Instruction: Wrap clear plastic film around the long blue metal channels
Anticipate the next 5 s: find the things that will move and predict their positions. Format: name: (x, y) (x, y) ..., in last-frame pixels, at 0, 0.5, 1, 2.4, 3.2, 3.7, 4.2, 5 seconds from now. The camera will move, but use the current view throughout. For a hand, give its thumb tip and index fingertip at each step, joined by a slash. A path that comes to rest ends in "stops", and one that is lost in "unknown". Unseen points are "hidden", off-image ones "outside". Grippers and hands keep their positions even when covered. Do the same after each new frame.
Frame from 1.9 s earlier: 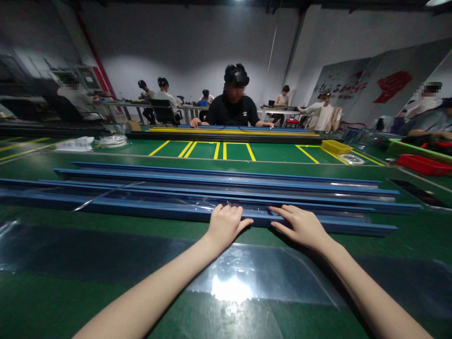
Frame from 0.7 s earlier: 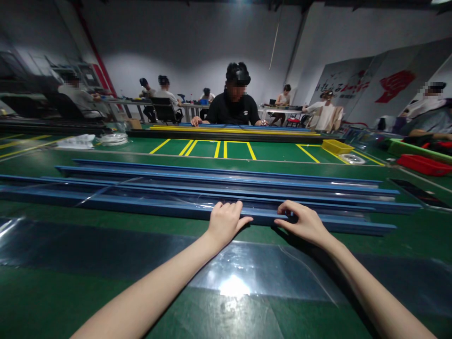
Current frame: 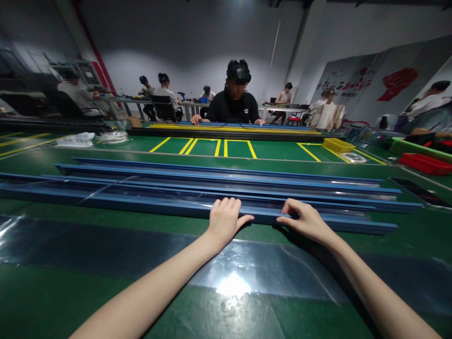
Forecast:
left hand: (253, 218)/(238, 212) (253, 217)/(239, 212) (252, 217)/(239, 213) (252, 217)/(239, 213) (252, 216)/(240, 212) (252, 216)/(240, 212) (252, 217)/(239, 212) (249, 214)/(248, 207)

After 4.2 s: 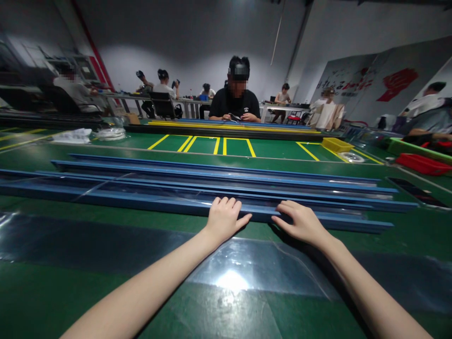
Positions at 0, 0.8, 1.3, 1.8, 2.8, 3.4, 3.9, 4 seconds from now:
long blue metal channel: (193, 202) (195, 204) (212, 207) stops
clear plastic film: (186, 196) (185, 196) (199, 195) (199, 196) stops
left hand: (250, 215)/(238, 210) (247, 212)/(246, 205) (249, 215)/(240, 206) (249, 215)/(237, 212) stops
right hand: (274, 217)/(276, 217) (284, 214)/(287, 217) (303, 217)/(307, 218) (275, 220)/(276, 214) (276, 218)/(277, 216) stops

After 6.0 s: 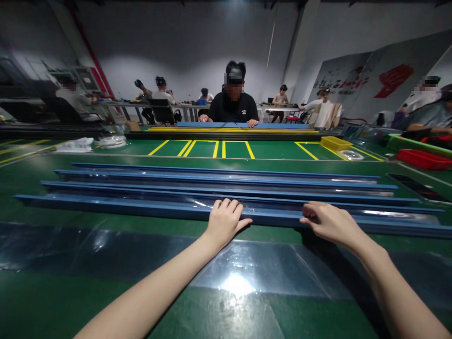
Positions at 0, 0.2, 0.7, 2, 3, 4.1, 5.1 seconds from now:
long blue metal channel: (246, 215) (246, 215) (247, 215) (247, 213) (250, 215) (270, 216) (271, 217)
right hand: (304, 218)/(308, 220) (293, 219)/(303, 219) (276, 221)/(276, 215) (276, 218)/(277, 219) (275, 219)/(273, 219) (298, 219)/(297, 221) (279, 221)/(277, 215)

